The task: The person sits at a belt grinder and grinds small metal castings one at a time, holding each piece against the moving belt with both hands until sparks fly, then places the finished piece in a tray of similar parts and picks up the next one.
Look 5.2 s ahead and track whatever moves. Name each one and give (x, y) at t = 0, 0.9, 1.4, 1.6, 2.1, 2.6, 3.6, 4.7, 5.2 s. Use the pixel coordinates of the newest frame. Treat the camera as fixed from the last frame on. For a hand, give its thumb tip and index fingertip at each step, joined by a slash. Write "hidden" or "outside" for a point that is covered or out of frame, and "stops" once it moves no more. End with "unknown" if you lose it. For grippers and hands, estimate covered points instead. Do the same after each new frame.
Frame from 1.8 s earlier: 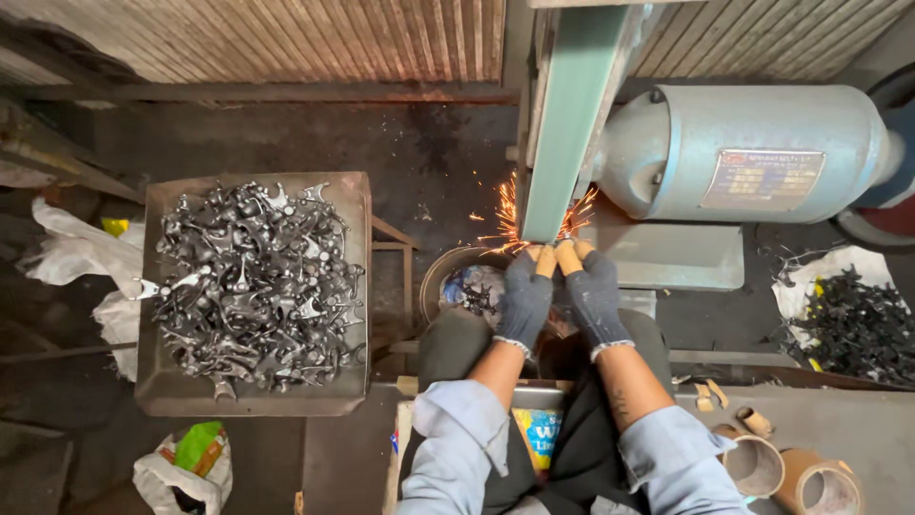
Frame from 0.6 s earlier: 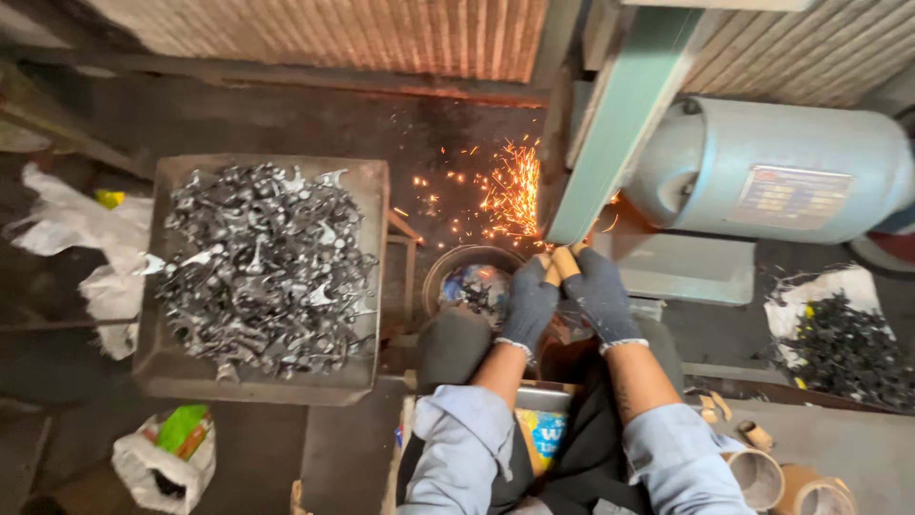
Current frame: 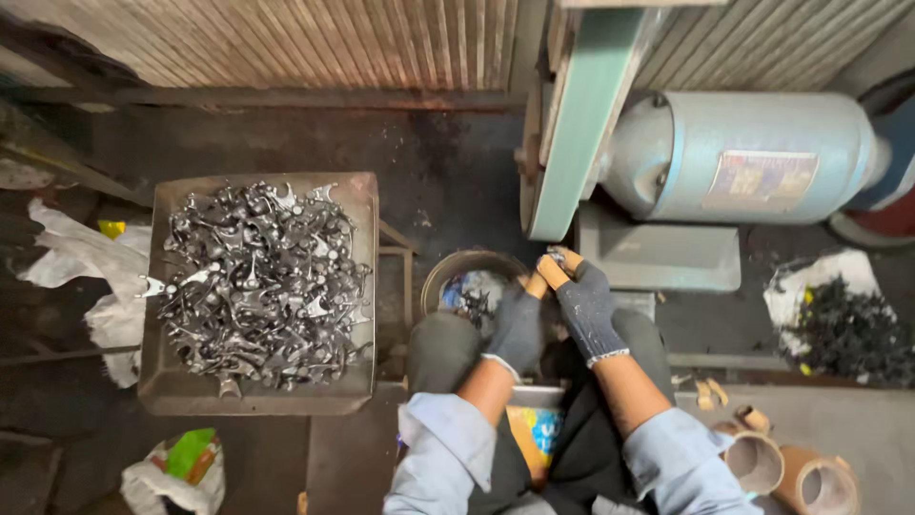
small forked metal casting: (553, 257) (538, 251) (562, 251) (562, 267) (546, 258) (551, 292) (545, 277) hidden hidden
left hand: (537, 270)/(549, 275) (531, 267)/(529, 256) (559, 259)/(554, 253) (554, 289)/(550, 268) (555, 268)/(568, 258) (542, 318)/(546, 282) (542, 301)/(552, 276) (580, 245)/(589, 254) (352, 320)/(353, 316)
right hand: (545, 263)/(547, 259) (543, 241)/(531, 257) (572, 255)/(556, 257) (562, 278)/(553, 270) (534, 289)/(539, 255) (536, 318)/(553, 267) (534, 298)/(539, 262) (584, 221)/(572, 234) (518, 325)/(520, 300)

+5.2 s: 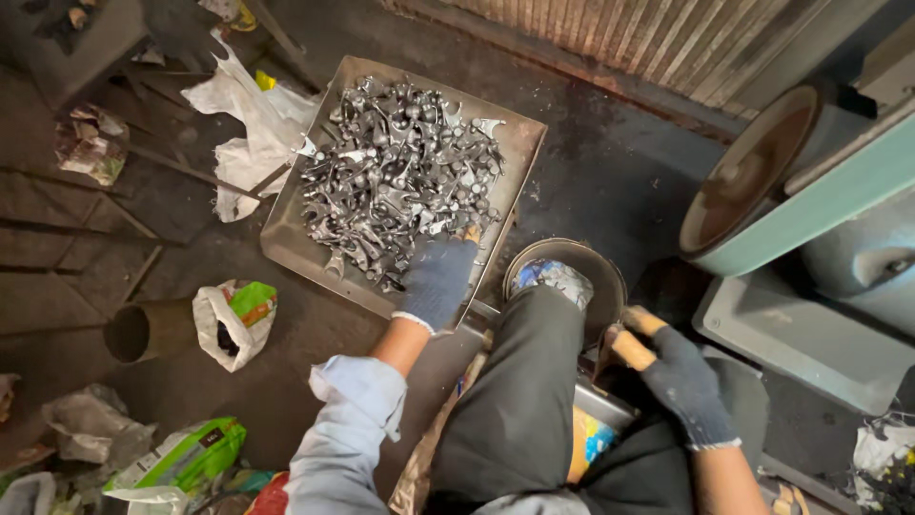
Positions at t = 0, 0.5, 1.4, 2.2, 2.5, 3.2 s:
small forked metal casting: hidden hidden (611, 295) (691, 278) (694, 275) (640, 308)
left hand: (464, 258)/(466, 255) (474, 237)/(476, 229) (620, 311)/(613, 289) (684, 284)/(686, 287) (666, 282)/(674, 279) (671, 309)/(673, 297)
right hand: (623, 339)/(632, 315) (578, 371)/(590, 342) (628, 310)/(609, 297) (696, 291)/(682, 288) (706, 281)/(690, 277) (673, 331)/(686, 307)

